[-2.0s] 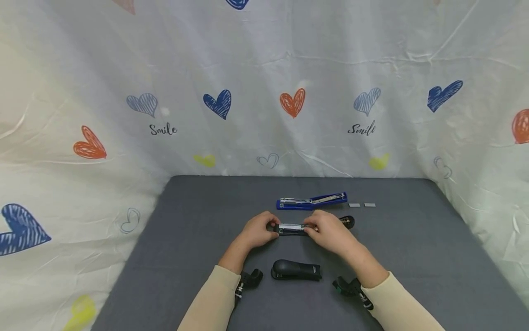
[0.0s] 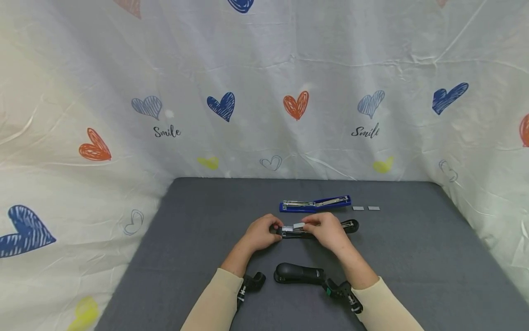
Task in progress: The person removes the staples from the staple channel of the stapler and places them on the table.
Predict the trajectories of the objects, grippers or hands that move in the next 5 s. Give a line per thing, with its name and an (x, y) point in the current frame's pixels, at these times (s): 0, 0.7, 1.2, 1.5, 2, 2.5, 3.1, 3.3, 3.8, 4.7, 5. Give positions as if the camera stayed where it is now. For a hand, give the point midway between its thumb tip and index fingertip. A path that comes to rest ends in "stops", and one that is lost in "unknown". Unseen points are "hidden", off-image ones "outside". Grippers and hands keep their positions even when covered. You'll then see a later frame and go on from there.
silver strip of staples: (298, 225) (317, 216) (337, 212) (350, 211) (366, 217) (363, 230) (362, 236) stops
right hand: (302, 224) (321, 215) (340, 212) (353, 211) (369, 217) (366, 232) (367, 236) (369, 232) (361, 214) (312, 217) (299, 224)

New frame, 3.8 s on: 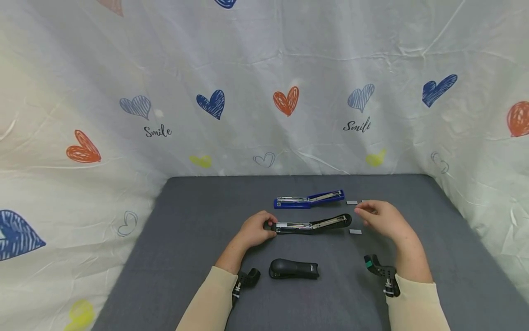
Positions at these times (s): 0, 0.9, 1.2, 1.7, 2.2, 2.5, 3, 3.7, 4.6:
right hand: (353, 209) (305, 213) (292, 221) (286, 229) (285, 227) (284, 223) (287, 226) (282, 224) (283, 223)

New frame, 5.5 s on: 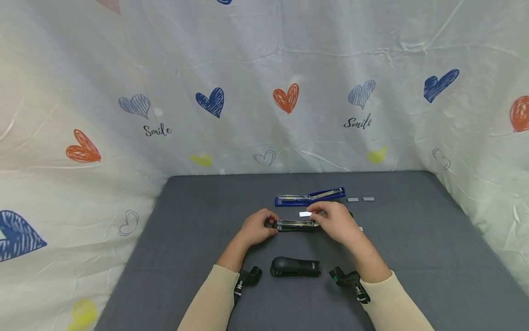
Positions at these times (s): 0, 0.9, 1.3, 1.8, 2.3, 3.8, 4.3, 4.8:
black stapler: (295, 267) (295, 267) (295, 267) (295, 267) (295, 267) (294, 268) (271, 266) (273, 266)
silver strip of staples: (305, 213) (357, 213) (371, 221) (375, 228) stops
left hand: (276, 226) (277, 226) (277, 226) (277, 226) (277, 226) (276, 271) stops
right hand: (307, 214) (359, 214) (372, 222) (378, 229) (378, 225) (293, 248) (268, 271) (270, 269)

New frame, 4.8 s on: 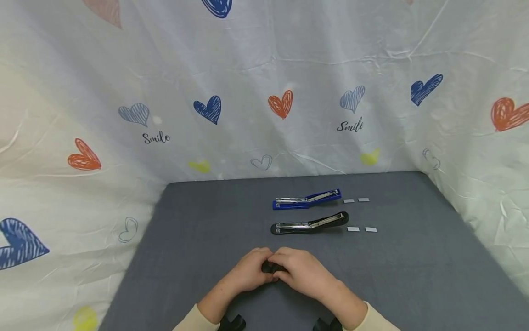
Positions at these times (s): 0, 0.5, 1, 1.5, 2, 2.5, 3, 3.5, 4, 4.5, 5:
black stapler: (272, 268) (297, 271) (310, 269) (312, 268) (307, 269) (300, 270) (297, 270) (294, 271) (298, 270) (311, 268) (314, 268)
silver strip of staples: hidden (294, 267) (294, 267) (294, 267) (294, 267) (294, 267) (294, 267) (292, 266) (295, 264) (312, 252) (336, 245)
right hand: (270, 270) (295, 261) (330, 257) (343, 263) (308, 261) (298, 274) (296, 271) (292, 269) (297, 266) (314, 255) (337, 247)

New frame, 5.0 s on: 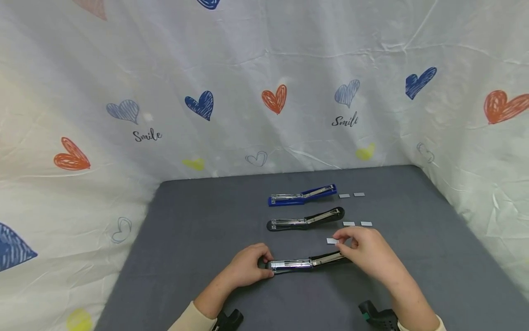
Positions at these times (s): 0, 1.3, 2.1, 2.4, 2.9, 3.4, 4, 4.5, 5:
black stapler: (310, 264) (311, 264) (310, 264) (311, 263) (310, 263) (295, 265) (329, 259) stops
silver strip of staples: (332, 241) (358, 262) stops
right hand: (333, 244) (358, 263) (354, 241) (339, 233) (310, 239) (291, 258) (283, 268) (278, 265) (275, 262)

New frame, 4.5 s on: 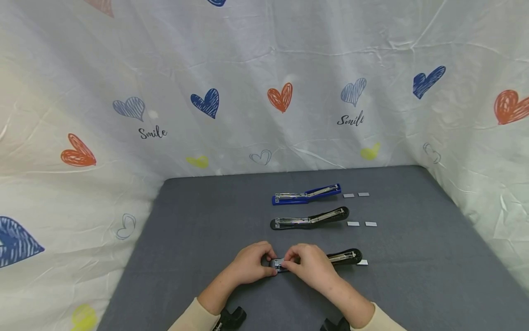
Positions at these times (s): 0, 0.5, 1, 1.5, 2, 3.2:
black stapler: (332, 259) (332, 260) (312, 264) stops
silver strip of staples: (279, 262) (279, 262) (295, 251) (326, 245) (359, 245) (381, 261)
right hand: (282, 264) (279, 261) (297, 251) (329, 245) (362, 243) (384, 260)

